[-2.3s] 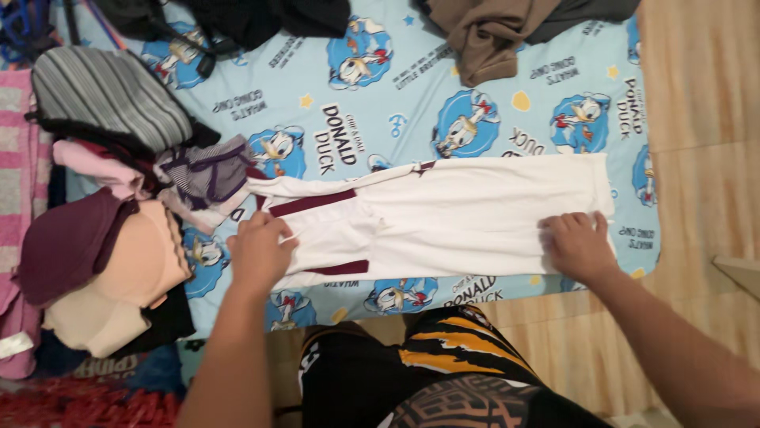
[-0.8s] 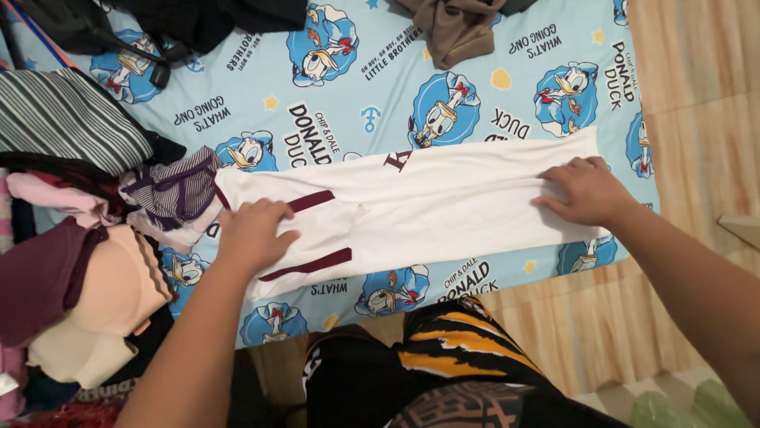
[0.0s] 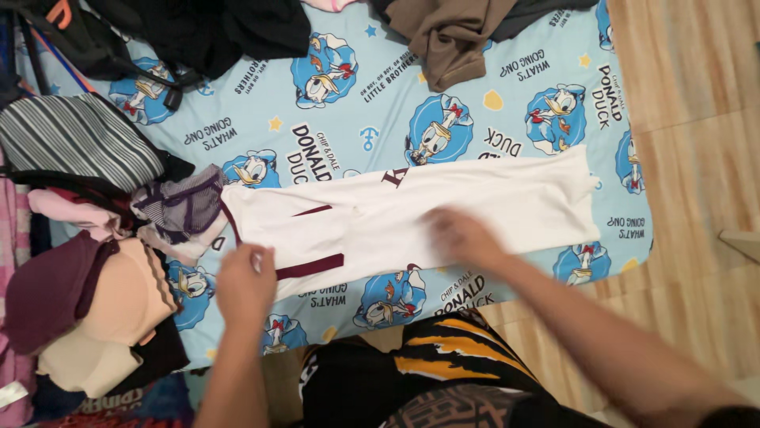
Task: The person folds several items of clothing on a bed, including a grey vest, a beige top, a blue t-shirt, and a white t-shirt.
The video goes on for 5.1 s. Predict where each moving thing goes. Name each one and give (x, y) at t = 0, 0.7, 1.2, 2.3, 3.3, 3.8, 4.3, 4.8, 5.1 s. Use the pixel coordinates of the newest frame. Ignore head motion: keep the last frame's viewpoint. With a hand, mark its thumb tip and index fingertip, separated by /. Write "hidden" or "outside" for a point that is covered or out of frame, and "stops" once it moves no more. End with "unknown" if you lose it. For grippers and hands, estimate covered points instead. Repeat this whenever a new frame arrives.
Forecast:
white t-shirt with maroon trim and orange crown print: (406, 221) (412, 224) (412, 227) (428, 234) (425, 236) (432, 227) (418, 226) (407, 231) (382, 231)
left hand: (273, 252)/(261, 250) (348, 244)/(325, 212) (449, 302)/(469, 279) (508, 239)/(522, 230) (534, 273)/(542, 272) (538, 251)/(569, 249) (497, 225)/(507, 213) (497, 190)/(504, 198) (442, 194)/(444, 185)
right hand: (441, 227)/(430, 220) (518, 234)/(534, 198) (559, 211)/(589, 186) (589, 250)/(578, 236) (575, 230)/(584, 231) (576, 275)/(566, 254) (558, 223)/(585, 217) (504, 250)/(499, 206) (487, 212)/(480, 197)

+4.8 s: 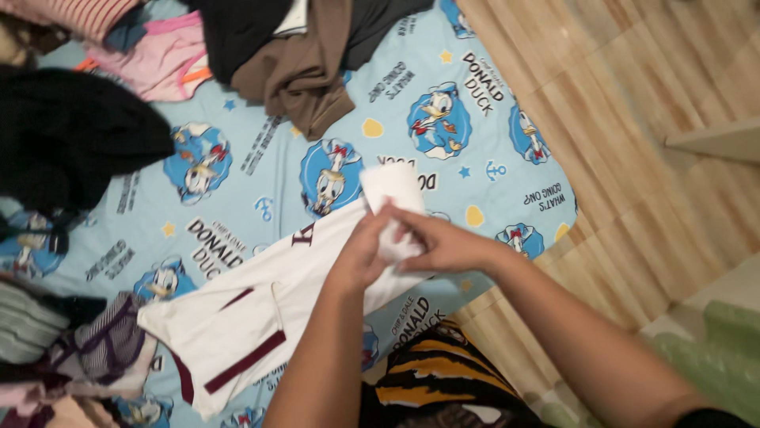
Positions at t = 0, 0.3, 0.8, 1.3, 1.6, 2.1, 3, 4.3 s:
white t-shirt with maroon trim and orange crown print: (306, 279) (276, 294) (227, 315) (220, 328) (228, 326) (224, 318) (229, 304) (2, 383)
left hand: (382, 202)/(399, 202) (323, 232)/(330, 216) (169, 349)/(176, 331) (170, 343)/(169, 335) (163, 327)/(162, 332) (149, 325)/(148, 327) (205, 314)/(171, 298) outside/(45, 270)
right hand: (408, 262)/(393, 215) (374, 233)/(365, 218) (299, 270)/(313, 229) (264, 283)/(252, 253) (277, 266)/(266, 240) (275, 241)/(287, 229) (283, 265)/(281, 223) (94, 305)/(93, 270)

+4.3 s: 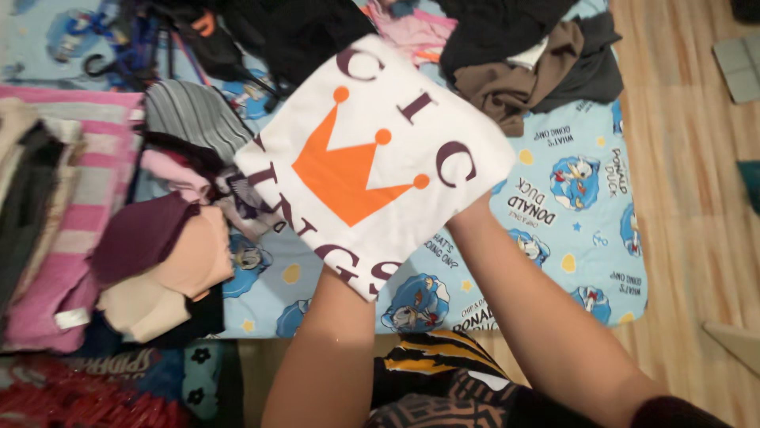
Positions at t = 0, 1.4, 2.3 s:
white t-shirt with maroon trim and orange crown print: (372, 164) outside outside
left hand: (354, 149)/(379, 131) outside (82, 163)/(7, 133)
right hand: (426, 157)/(407, 144) outside (399, 69)/(412, 69)

